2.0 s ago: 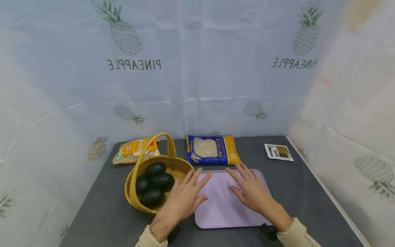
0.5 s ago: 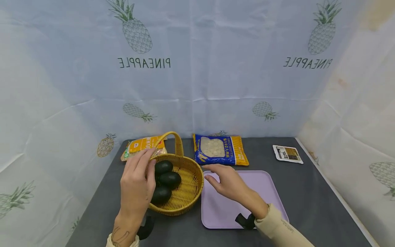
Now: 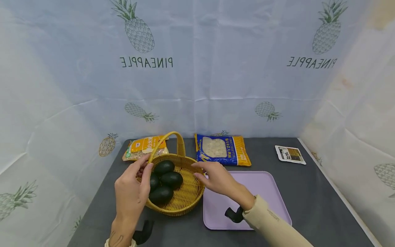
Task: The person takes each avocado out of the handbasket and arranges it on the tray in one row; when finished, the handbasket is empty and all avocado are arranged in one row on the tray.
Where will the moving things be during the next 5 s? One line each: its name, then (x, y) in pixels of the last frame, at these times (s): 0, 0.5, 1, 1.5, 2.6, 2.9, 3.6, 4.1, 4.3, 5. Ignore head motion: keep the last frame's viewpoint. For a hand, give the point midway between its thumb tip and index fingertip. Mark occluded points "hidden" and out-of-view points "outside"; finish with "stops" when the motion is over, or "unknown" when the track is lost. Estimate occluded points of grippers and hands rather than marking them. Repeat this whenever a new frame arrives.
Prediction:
right hand: (192, 173) (181, 171) (174, 173) (168, 177) (165, 183) (165, 182) (166, 183) (167, 185) (169, 186) (169, 178)

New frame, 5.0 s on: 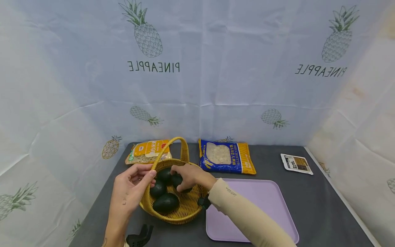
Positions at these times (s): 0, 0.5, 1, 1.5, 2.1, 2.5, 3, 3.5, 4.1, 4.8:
dark green avocado: (179, 181) (180, 178) (183, 173) (194, 170) (211, 175) (218, 184) (219, 195) (217, 201) (215, 203) (215, 203)
right hand: (172, 185) (172, 178) (177, 172) (189, 168) (207, 171) (215, 180) (215, 192) (213, 198) stops

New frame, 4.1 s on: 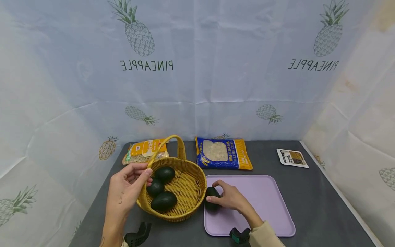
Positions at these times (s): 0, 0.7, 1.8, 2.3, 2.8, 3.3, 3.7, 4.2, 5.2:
right hand: (209, 195) (211, 194) (175, 186) (165, 197) (162, 197) (161, 199) (157, 203) (157, 207) (156, 211)

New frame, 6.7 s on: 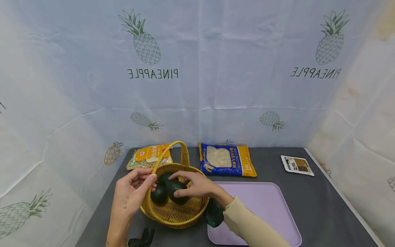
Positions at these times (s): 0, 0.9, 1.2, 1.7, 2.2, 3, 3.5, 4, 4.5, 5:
dark green avocado: (177, 191) (201, 181) (211, 182) (226, 190) (230, 198) (234, 206) (232, 208) (232, 209) (232, 209) (229, 207)
right hand: (171, 189) (197, 177) (208, 177) (224, 185) (228, 193) (230, 202) (229, 204) (230, 203) (231, 202) (230, 196)

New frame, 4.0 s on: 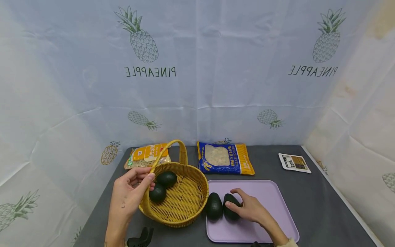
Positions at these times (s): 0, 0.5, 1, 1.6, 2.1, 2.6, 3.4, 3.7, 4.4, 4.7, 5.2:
right hand: (228, 201) (229, 200) (229, 194) (216, 183) (190, 175) (180, 173) (169, 174) (167, 176) (162, 180) stops

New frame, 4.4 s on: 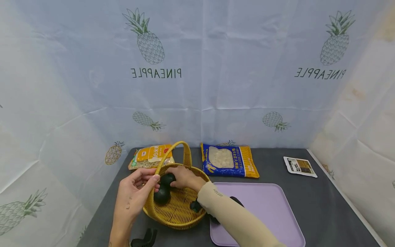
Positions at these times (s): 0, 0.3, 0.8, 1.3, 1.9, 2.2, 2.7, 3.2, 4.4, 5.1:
dark green avocado: (169, 180) (168, 180) (168, 180) (168, 180) (169, 180) (169, 179) (170, 179) (172, 178) (185, 174) (200, 169)
right hand: (166, 182) (166, 182) (166, 182) (164, 184) (165, 184) (164, 184) (165, 184) (167, 181) (179, 172) (195, 167)

